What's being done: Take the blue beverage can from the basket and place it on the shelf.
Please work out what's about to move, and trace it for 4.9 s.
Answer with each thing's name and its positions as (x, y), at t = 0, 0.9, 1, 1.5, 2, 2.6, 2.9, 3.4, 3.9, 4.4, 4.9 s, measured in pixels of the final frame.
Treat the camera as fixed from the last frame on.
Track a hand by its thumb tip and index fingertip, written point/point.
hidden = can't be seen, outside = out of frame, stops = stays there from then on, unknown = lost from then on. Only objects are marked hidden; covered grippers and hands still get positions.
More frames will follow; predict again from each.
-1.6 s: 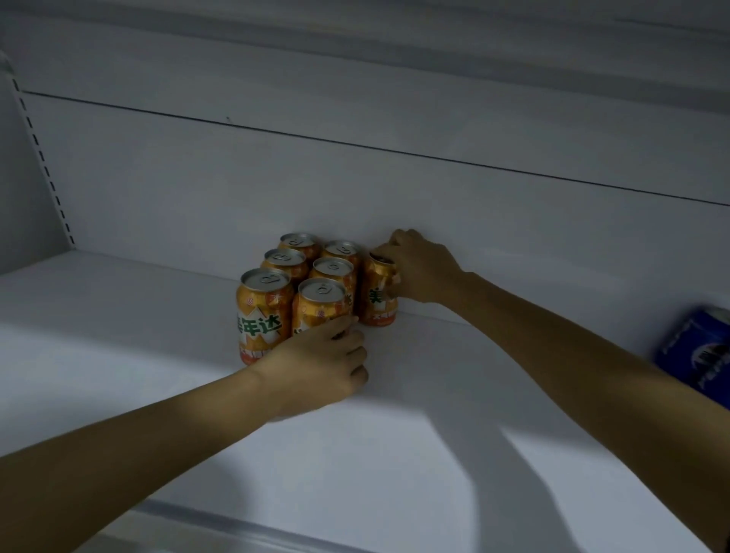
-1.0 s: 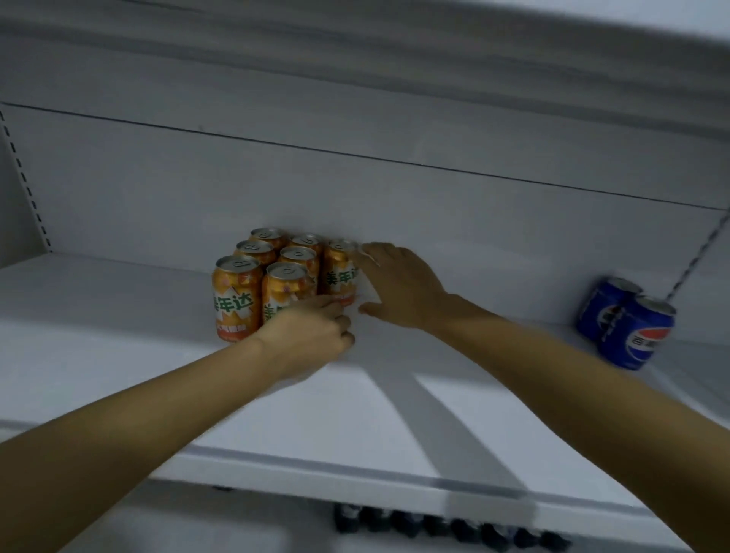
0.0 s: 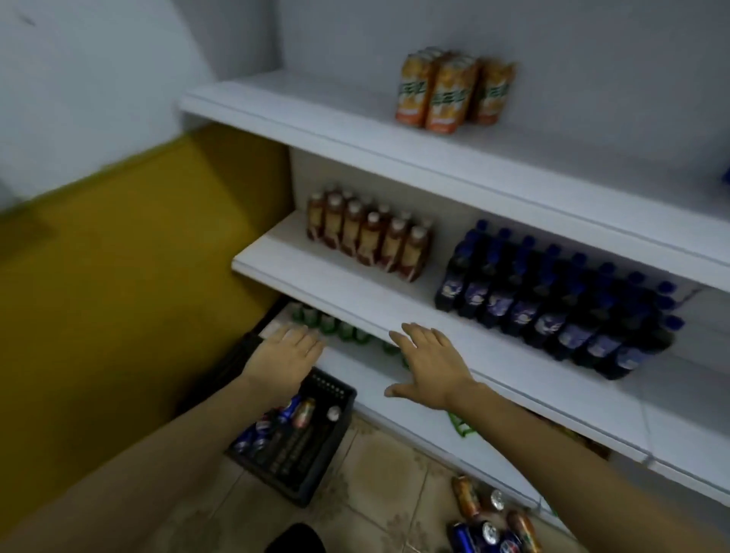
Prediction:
blue Pepsi can: (332, 415) (332, 415) (332, 415) (318, 408) (301, 400) (261, 356) (276, 353) (437, 449) (644, 513) outside outside
left hand: (305, 378)/(322, 330) (200, 407)/(215, 381) (231, 404)/(239, 382) (308, 428)/(312, 432) (277, 402)/(280, 408) (249, 343)/(249, 334) (260, 326)/(286, 361) (415, 406)/(447, 453) (573, 423)/(636, 479) outside outside
right hand: (381, 387)/(390, 325) (291, 389)/(304, 372) (295, 396)/(305, 381) (329, 421)/(321, 414) (297, 393)/(299, 394) (286, 341)/(283, 348) (308, 319)/(300, 316) (515, 394)/(478, 398) outside outside outside

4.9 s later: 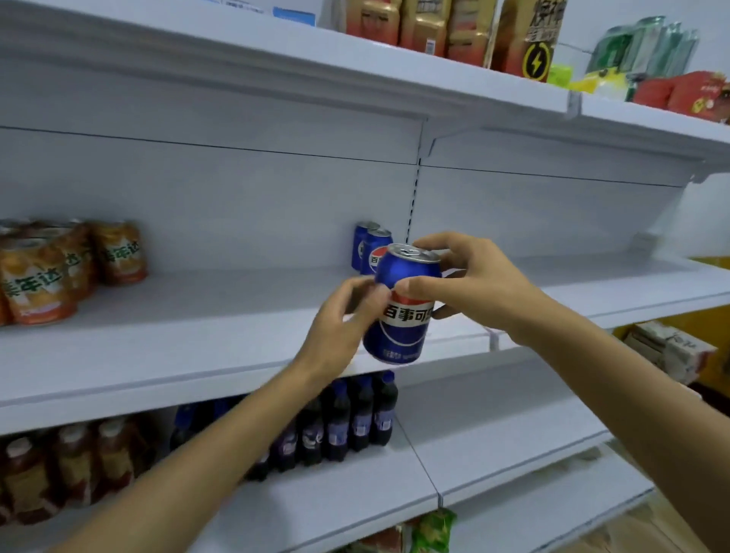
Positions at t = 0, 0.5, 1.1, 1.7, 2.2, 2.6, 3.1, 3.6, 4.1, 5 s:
blue Pepsi can: (401, 303) (337, 252) (343, 251) (346, 241) stops
left hand: (390, 279)/(389, 278) (351, 246)/(336, 235) (352, 249)/(339, 234) (297, 269)/(293, 232) (110, 492)/(110, 413) outside unknown
right hand: (399, 286)/(406, 248) (337, 265)/(348, 247) (319, 276)/(337, 251) (329, 299)/(336, 270) (243, 430)/(258, 359) outside outside outside outside outside

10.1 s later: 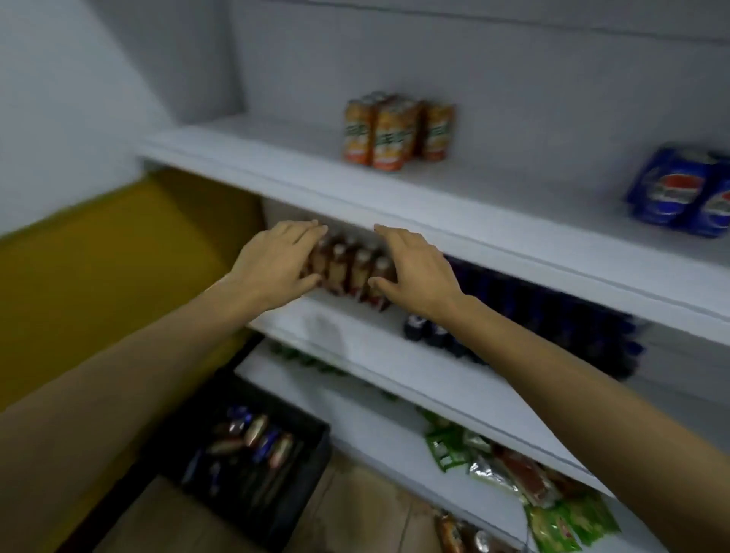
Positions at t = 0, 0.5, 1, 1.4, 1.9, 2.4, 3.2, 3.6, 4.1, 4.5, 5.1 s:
orange Mirinda can: (229, 428) (229, 428) (229, 428) (229, 428) (221, 430) (208, 440) (145, 346) (168, 305) (263, 222) (294, 160) (385, 86)
left hand: (322, 275)/(325, 223) (87, 444)/(90, 399) (186, 474)/(187, 458) (220, 445)/(211, 441) (218, 449)/(218, 450) (217, 437)/(212, 444) (119, 335)/(178, 361) (138, 300)/(208, 321) (247, 236)/(297, 255) (288, 169)/(318, 168) (380, 99)/(391, 102)
right hand: (370, 275)/(377, 222) (208, 414)/(219, 374) (223, 477)/(235, 467) (228, 439)/(237, 426) (214, 430)/(230, 432) (212, 446)/(218, 454) (164, 302)/(156, 313) (191, 260)/(188, 261) (266, 170)/(266, 162) (299, 114)/(295, 104) (395, 94)/(382, 75)

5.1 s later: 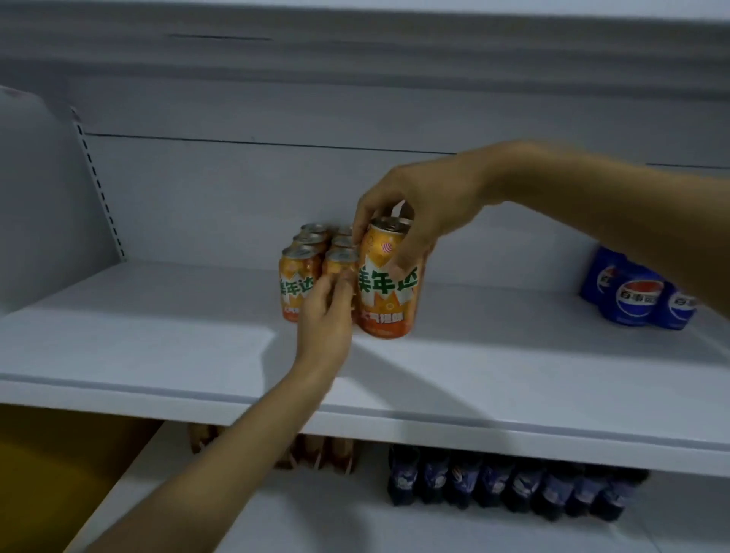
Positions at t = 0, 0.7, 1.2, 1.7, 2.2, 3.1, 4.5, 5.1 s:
left hand: (350, 266)/(364, 268) (327, 279)/(329, 259) (320, 284)/(323, 268) (318, 281)/(316, 264) outside/(13, 387) outside outside outside
right hand: (388, 273)/(357, 246) (393, 277)/(372, 251) (389, 277)/(379, 242) (388, 260)/(373, 205) (127, 371)/(89, 294) outside outside outside

